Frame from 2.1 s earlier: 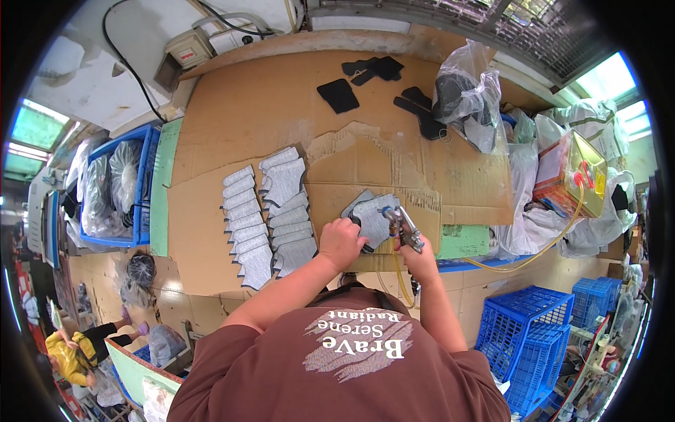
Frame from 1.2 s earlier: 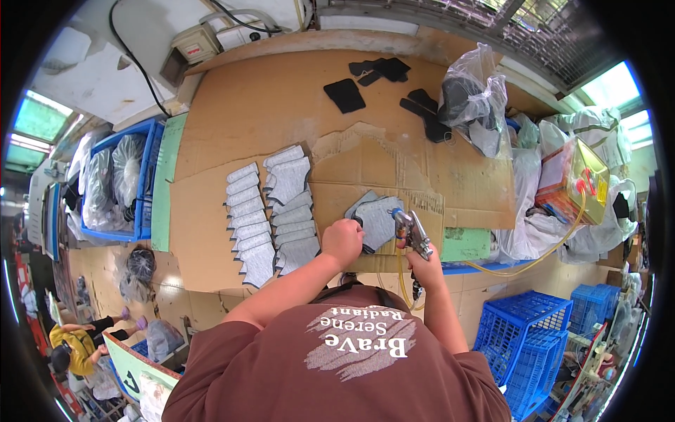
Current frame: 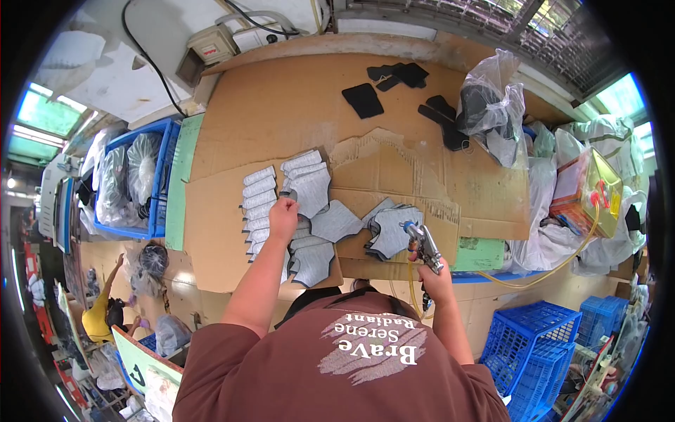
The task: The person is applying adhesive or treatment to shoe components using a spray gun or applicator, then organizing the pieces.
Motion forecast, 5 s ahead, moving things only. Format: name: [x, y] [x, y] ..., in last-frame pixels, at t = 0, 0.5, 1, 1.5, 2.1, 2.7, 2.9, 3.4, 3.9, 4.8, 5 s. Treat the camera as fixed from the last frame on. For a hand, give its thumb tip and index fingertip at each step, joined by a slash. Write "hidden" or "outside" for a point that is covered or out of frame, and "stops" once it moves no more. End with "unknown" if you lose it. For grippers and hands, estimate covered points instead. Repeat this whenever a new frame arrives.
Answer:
metal spray gun with yellow hose: [426, 245] [424, 243] [428, 246] [438, 245] [436, 246] [420, 246] [416, 247] [407, 249] [419, 247] stops
grey fabric shoe piece: [335, 222] [335, 222] [335, 222] [338, 226] [315, 211] [388, 236] [386, 236] [387, 236] [390, 236] [308, 202] [307, 202]
left hand: [297, 205]/[295, 206] [322, 229]/[311, 220] [322, 224]/[319, 219] [319, 222]/[320, 218] [309, 220]/[312, 216] [373, 239]/[369, 238] [373, 239]/[369, 240] [377, 240]/[372, 242] [377, 239]/[372, 241] [295, 209]/[292, 211] [299, 211]/[289, 210]
right hand: [421, 269]/[415, 253] [418, 266]/[413, 250] [421, 267]/[417, 252] [428, 269]/[424, 252] [428, 268]/[423, 254] [416, 267]/[412, 252] [411, 267]/[406, 253] [405, 267]/[401, 260] [414, 267]/[410, 258] stops

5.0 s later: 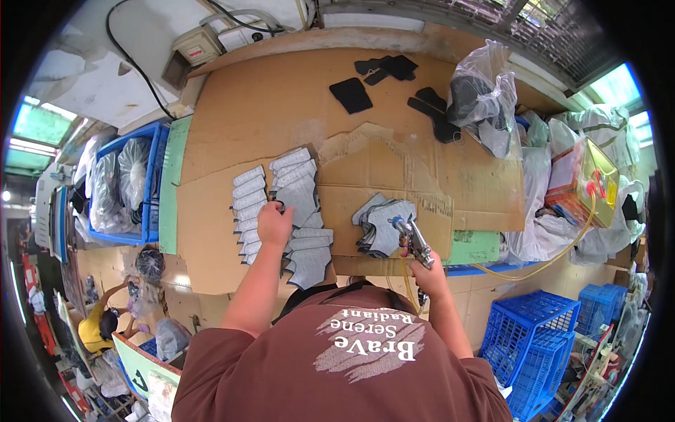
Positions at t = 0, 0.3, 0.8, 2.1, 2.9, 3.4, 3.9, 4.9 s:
metal spray gun with yellow hose: [416, 241] [417, 242] [422, 243] [408, 243] [417, 239] [413, 242] [426, 237] [430, 240]
left hand: [290, 210]/[280, 209] [297, 212]/[283, 208] [334, 280]/[339, 264] [376, 246]/[367, 236] [375, 243]/[365, 238] [375, 244]/[366, 236] [373, 237]/[367, 235] [374, 245]/[370, 230]
right hand: [412, 263]/[406, 250] [412, 262]/[406, 252] [416, 264]/[411, 252] [406, 262]/[399, 251] [412, 258]/[407, 249] [409, 260]/[404, 251] [420, 261]/[414, 245] [423, 263]/[419, 246]

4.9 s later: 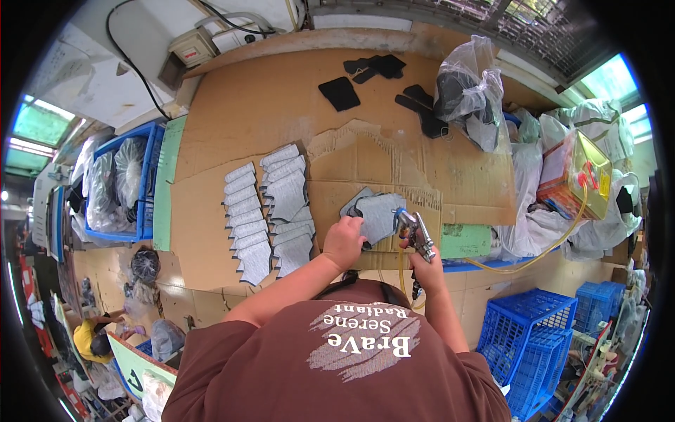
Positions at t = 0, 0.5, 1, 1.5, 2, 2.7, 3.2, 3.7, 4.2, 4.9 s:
metal spray gun with yellow hose: [419, 234] [421, 233] [409, 233] [406, 237] [401, 240] [391, 237] [411, 234] [410, 236] [399, 240] [397, 233]
grey fabric shoe piece: [379, 217] [352, 208] [295, 205] [291, 201] [291, 201] [291, 201] [291, 201] [291, 201] hidden hidden
grey fabric shoe piece: hidden [378, 217] [378, 217] [378, 217] [378, 217] [378, 217] [375, 220] [306, 219] [293, 215] [293, 215]
left hand: [363, 240]/[359, 224] [337, 226]/[340, 221] [287, 223]/[286, 218] [348, 237]/[344, 229] [362, 244]/[354, 242] [359, 241]/[352, 240] [359, 241]/[352, 240] [293, 238]/[290, 237] [298, 233]/[291, 229] [366, 240]/[354, 234]
right hand: [412, 257]/[407, 239] [413, 255]/[408, 238] [404, 257]/[398, 241] [398, 258]/[395, 243] [396, 260]/[391, 245] [388, 255]/[383, 245] [405, 252]/[401, 242] [404, 256]/[399, 244] [395, 258]/[389, 247] [393, 252]/[388, 243]

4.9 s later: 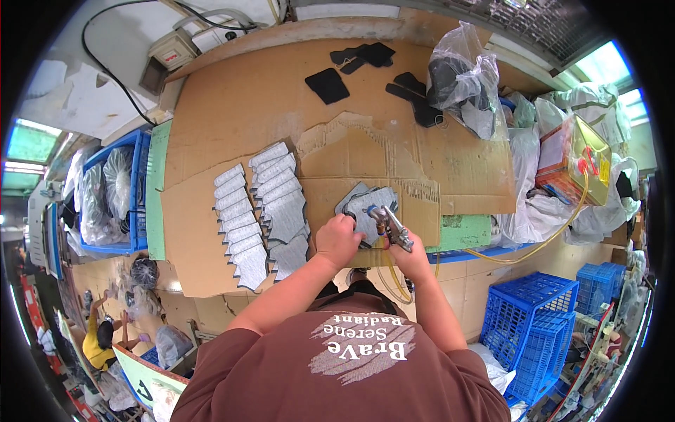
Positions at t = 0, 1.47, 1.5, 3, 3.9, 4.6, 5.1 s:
metal spray gun with yellow hose: [394, 228] [389, 230] [390, 230] [392, 230] [414, 221] [404, 228] [389, 228]
grey fabric shoe piece: hidden hidden hidden [368, 213] [365, 215] [294, 252] [292, 251]
left hand: [363, 236]/[351, 231] [364, 238]/[352, 229] [364, 238]/[352, 229] [360, 239]/[348, 232] [348, 234]/[339, 232] [282, 261]/[273, 262] [362, 235]/[351, 226]
right hand: [392, 247]/[386, 238] [390, 248]/[384, 241] [390, 248]/[384, 241] [392, 250]/[384, 239] [409, 243]/[403, 233] [401, 248]/[394, 237] [391, 248]/[384, 239]

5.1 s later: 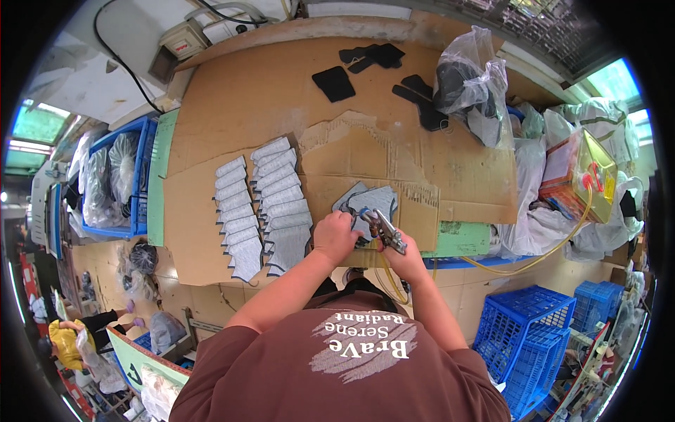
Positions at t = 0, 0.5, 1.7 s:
metal spray gun with yellow hose: [386, 230] [404, 223] [416, 223]
grey fabric shoe piece: [371, 210] [371, 210] [325, 238]
left hand: [358, 234]/[348, 225] [359, 234]/[348, 228] [305, 253]/[303, 247]
right hand: [386, 250]/[380, 240] [401, 243]/[395, 234] [411, 248]/[404, 228]

